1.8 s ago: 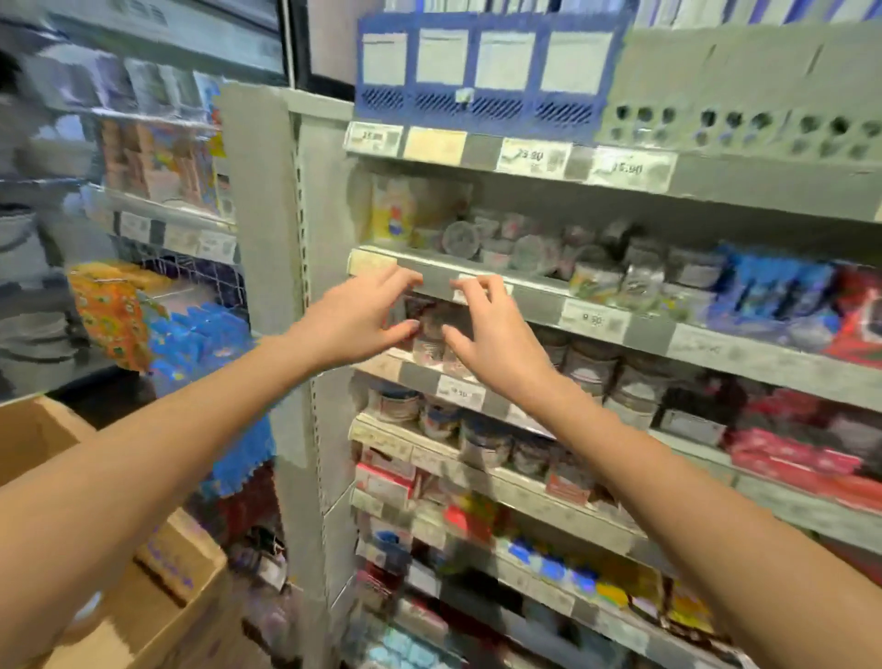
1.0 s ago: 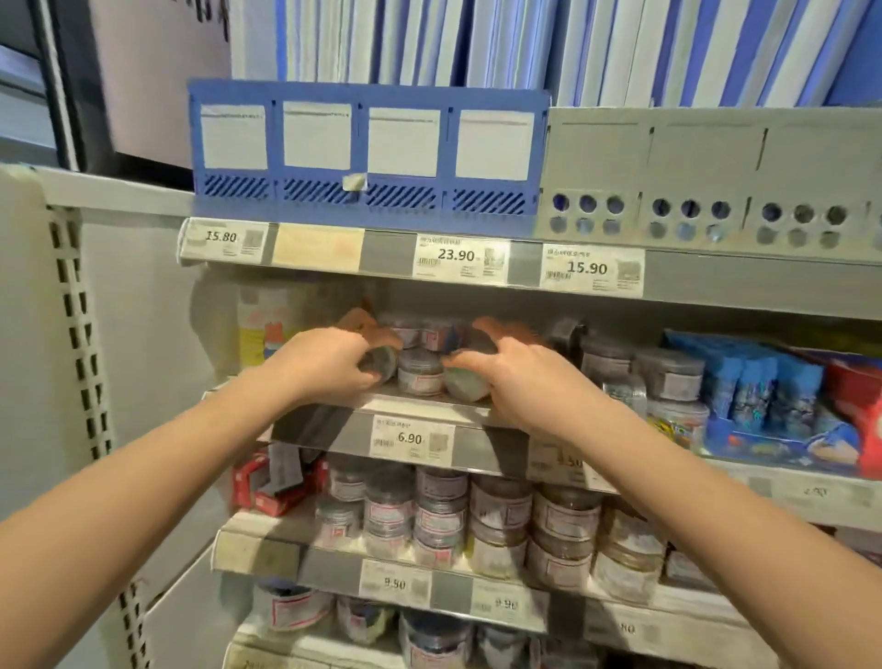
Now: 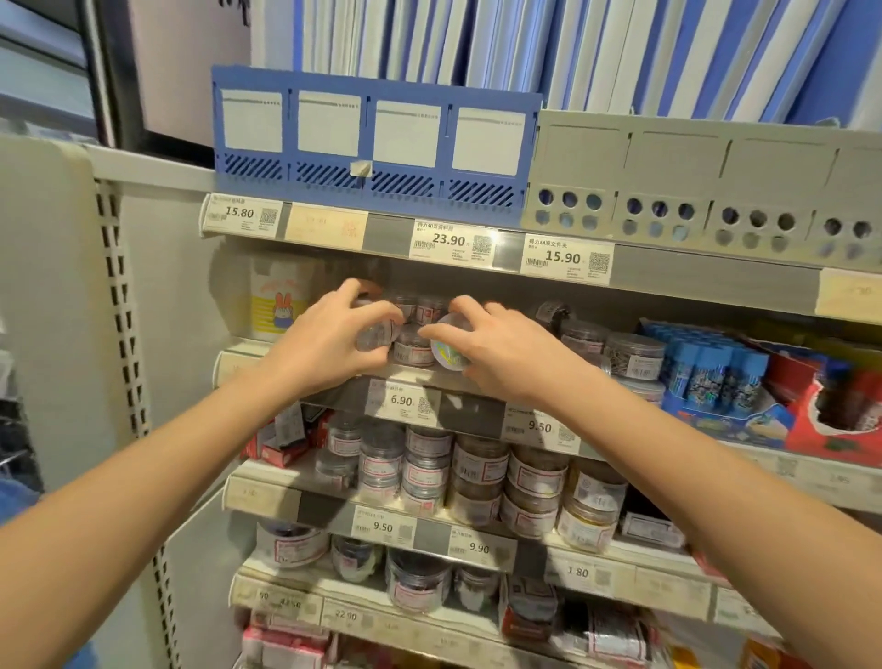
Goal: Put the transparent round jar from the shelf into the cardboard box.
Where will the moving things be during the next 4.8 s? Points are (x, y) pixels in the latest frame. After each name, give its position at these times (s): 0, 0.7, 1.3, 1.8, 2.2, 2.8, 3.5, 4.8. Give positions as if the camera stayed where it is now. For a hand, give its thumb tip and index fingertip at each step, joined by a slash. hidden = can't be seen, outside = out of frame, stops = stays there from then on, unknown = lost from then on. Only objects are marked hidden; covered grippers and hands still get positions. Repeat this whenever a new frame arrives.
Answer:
transparent round jar of silver pins: (375, 332) outside hidden hidden hidden hidden hidden hidden
transparent round jar of colored clips: (451, 345) outside outside outside outside outside outside hidden
left hand: (386, 354)/(398, 321) outside unknown
right hand: (463, 354)/(420, 318) outside outside outside outside outside outside (404, 452)/(414, 390)

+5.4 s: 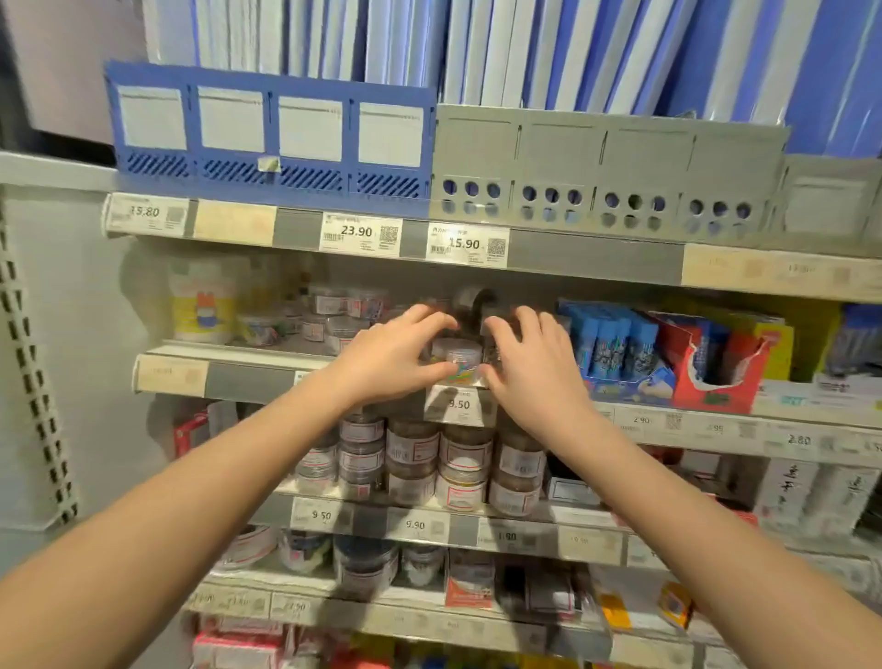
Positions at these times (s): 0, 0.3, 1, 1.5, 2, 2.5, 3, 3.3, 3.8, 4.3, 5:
transparent round jar with label: (456, 355) (459, 350) (442, 329) (341, 414) outside outside outside outside outside outside outside
transparent round jar of metal clips: (497, 344) (492, 336) (487, 331) (418, 419) outside outside outside outside outside outside hidden
left hand: (462, 365)/(461, 321) (480, 360)/(472, 323) (462, 342)/(457, 299) (360, 441)/(354, 377) outside outside outside outside outside outside unknown
right hand: (483, 365)/(493, 323) (478, 353)/(486, 326) (483, 366)/(480, 335) (391, 448)/(397, 409) outside outside outside outside outside outside unknown

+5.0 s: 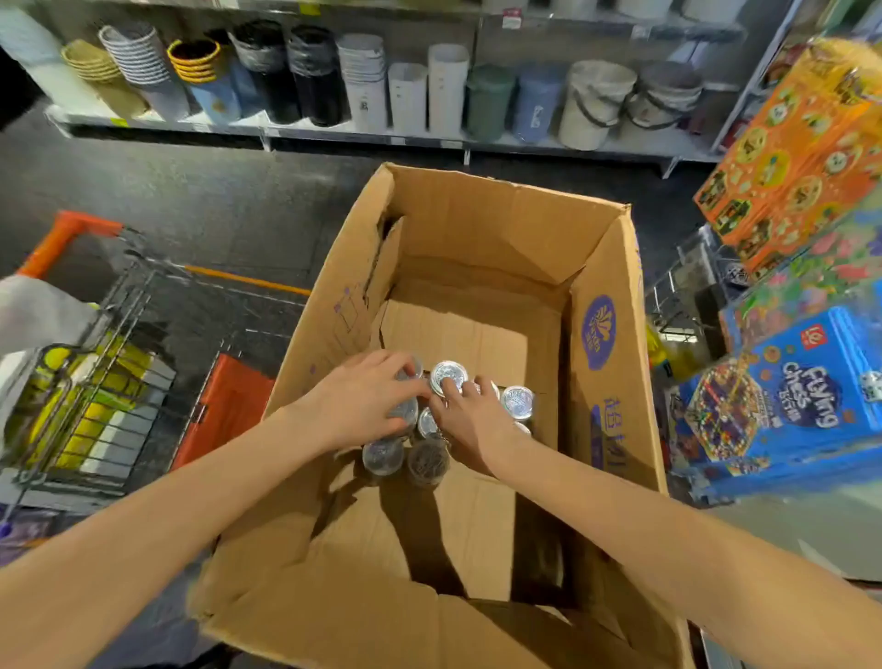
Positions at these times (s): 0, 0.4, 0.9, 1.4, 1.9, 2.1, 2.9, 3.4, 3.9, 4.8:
left hand: (415, 417)/(439, 380) (391, 388)/(408, 344) (399, 388)/(415, 347) (417, 388)/(436, 347) (749, 437)/(839, 347) unknown
right hand: (453, 426)/(435, 385) (450, 452)/(423, 390) (446, 454)/(437, 388) (445, 423)/(444, 353) (822, 494)/outside unknown

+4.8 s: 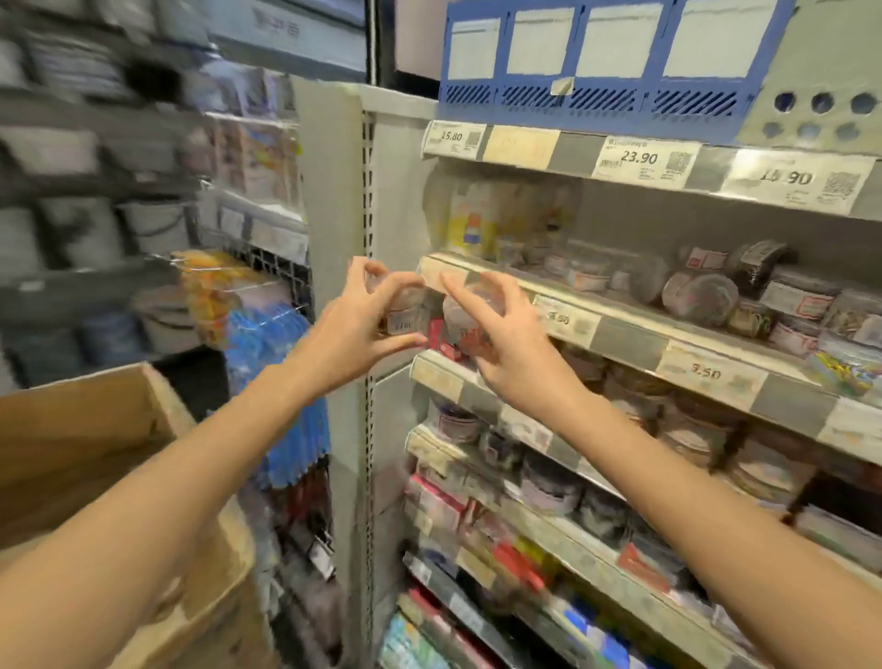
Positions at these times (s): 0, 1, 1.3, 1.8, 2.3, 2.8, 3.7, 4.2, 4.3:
small transparent round jar with label: (405, 312) (85, 545) (112, 610) (115, 666) (112, 654) (116, 651) (103, 657) stops
transparent round jar of colored pins: (470, 312) (121, 515) (148, 582) (156, 627) (148, 630) (151, 628) (157, 623) stops
left hand: (423, 343)/(421, 283) (92, 563)/(88, 513) (107, 630)/(109, 577) (103, 665)/(112, 621) (107, 658)/(107, 595) (107, 664)/(111, 598) (307, 395)/(295, 337) (474, 289)/(496, 242) (489, 265)/(520, 223)
right hand: (471, 345)/(444, 272) (119, 531)/(125, 499) (148, 579)/(150, 549) (157, 625)/(153, 592) (149, 634)/(138, 577) (142, 631)/(137, 570) (351, 387)/(360, 334) (521, 302)/(524, 255) (540, 282)/(539, 239)

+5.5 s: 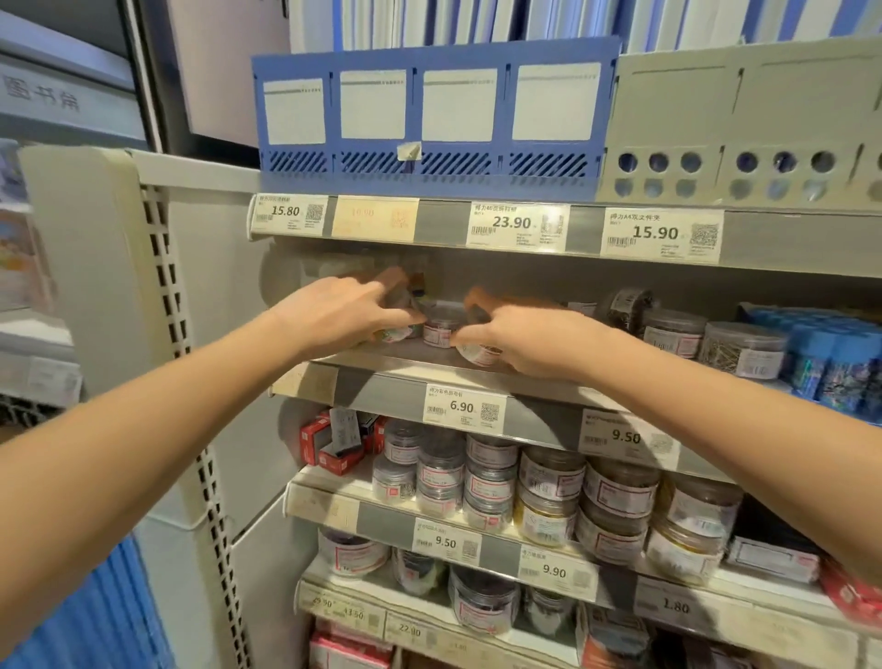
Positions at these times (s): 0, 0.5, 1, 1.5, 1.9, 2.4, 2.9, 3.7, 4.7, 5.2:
small transparent jar of colored pins: (395, 323) (209, 421) outside outside outside outside outside stops
transparent round jar with red label: (478, 345) (331, 434) outside outside outside outside outside hidden hidden hidden
left hand: (371, 315)/(410, 311) (147, 448)/(232, 396) outside outside outside outside outside unknown
right hand: (510, 331)/(441, 330) (370, 423)/(281, 408) outside outside outside outside outside unknown

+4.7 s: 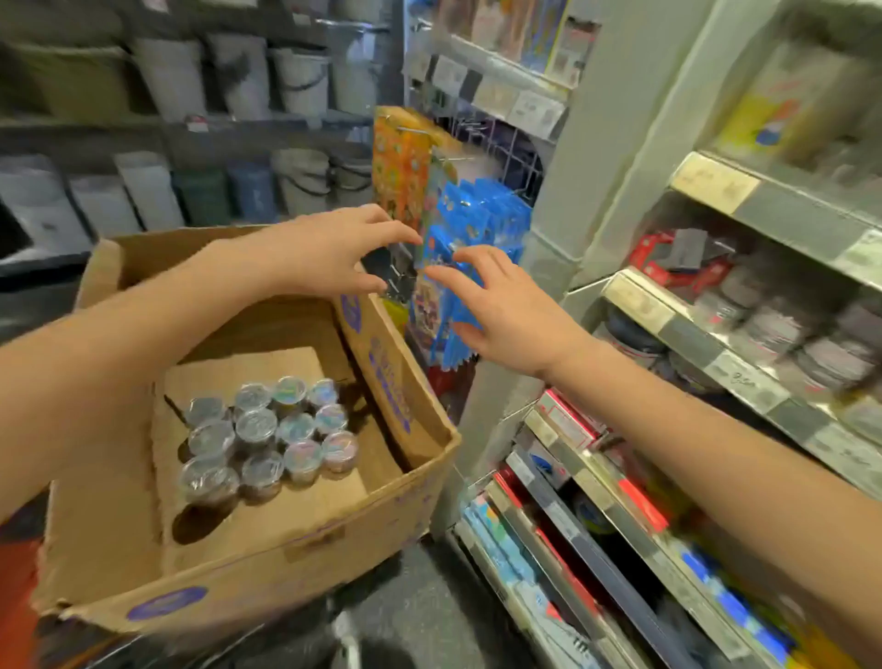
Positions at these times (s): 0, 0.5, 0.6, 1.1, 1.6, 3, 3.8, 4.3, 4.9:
small transparent round jar: hidden hidden hidden (875, 159) (871, 154) (532, 253) (277, 376) (309, 412) (308, 423)
small transparent jar with red label: hidden hidden hidden outside outside (621, 294) (307, 367) (319, 384) (313, 385)
left hand: (387, 288)/(421, 238) (734, 256)/(809, 199) (780, 247)/(868, 191) (879, 162)/outside (849, 192)/outside (524, 302)/(560, 231) (275, 396)/(286, 347) (304, 417)/(313, 390) (302, 435)/(307, 402)
right hand: (464, 330)/(439, 274) (841, 307)/(865, 211) (880, 292)/outside outside (867, 200)/(854, 165) (620, 313)/(600, 272) (318, 363)/(302, 343) (328, 381)/(311, 357) (319, 388)/(304, 356)

